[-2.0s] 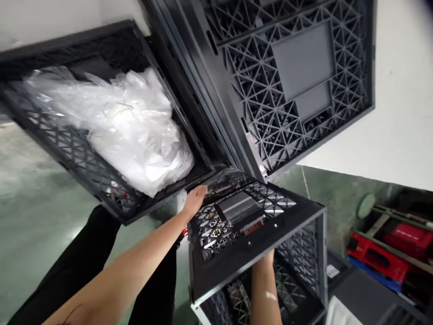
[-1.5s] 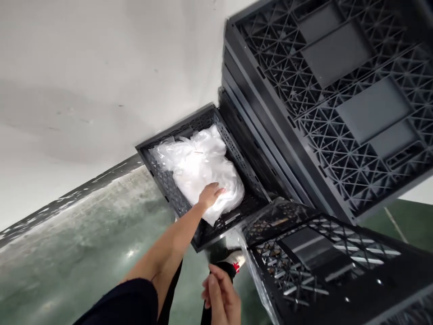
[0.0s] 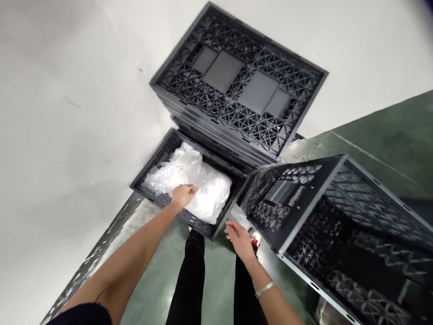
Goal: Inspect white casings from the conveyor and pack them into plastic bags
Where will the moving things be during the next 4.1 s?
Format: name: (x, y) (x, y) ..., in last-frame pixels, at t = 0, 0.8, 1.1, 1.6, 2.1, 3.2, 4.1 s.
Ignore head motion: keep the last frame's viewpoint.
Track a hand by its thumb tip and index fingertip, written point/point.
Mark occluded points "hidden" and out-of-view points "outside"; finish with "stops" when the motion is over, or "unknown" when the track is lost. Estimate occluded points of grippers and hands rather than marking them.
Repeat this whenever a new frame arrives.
clear plastic liner bag: (186, 179) (122, 266) (166, 221) (181, 214) (172, 217) (159, 283) hidden
right hand: (228, 227)/(224, 225) (139, 250)/(179, 211) (219, 231)/(217, 231) (228, 235)/(227, 239) (194, 248)/(189, 244) outside/(221, 299) unknown

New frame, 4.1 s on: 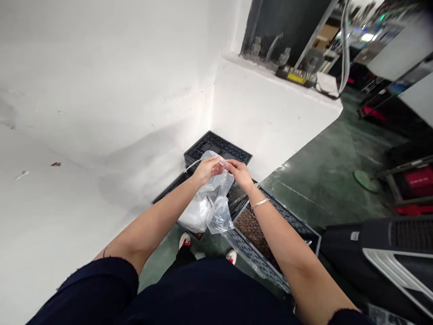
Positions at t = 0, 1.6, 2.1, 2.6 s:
clear plastic liner bag: (216, 191) (285, 168) (354, 224) outside
left hand: (223, 158)/(223, 163) (270, 197)/(262, 198) unknown

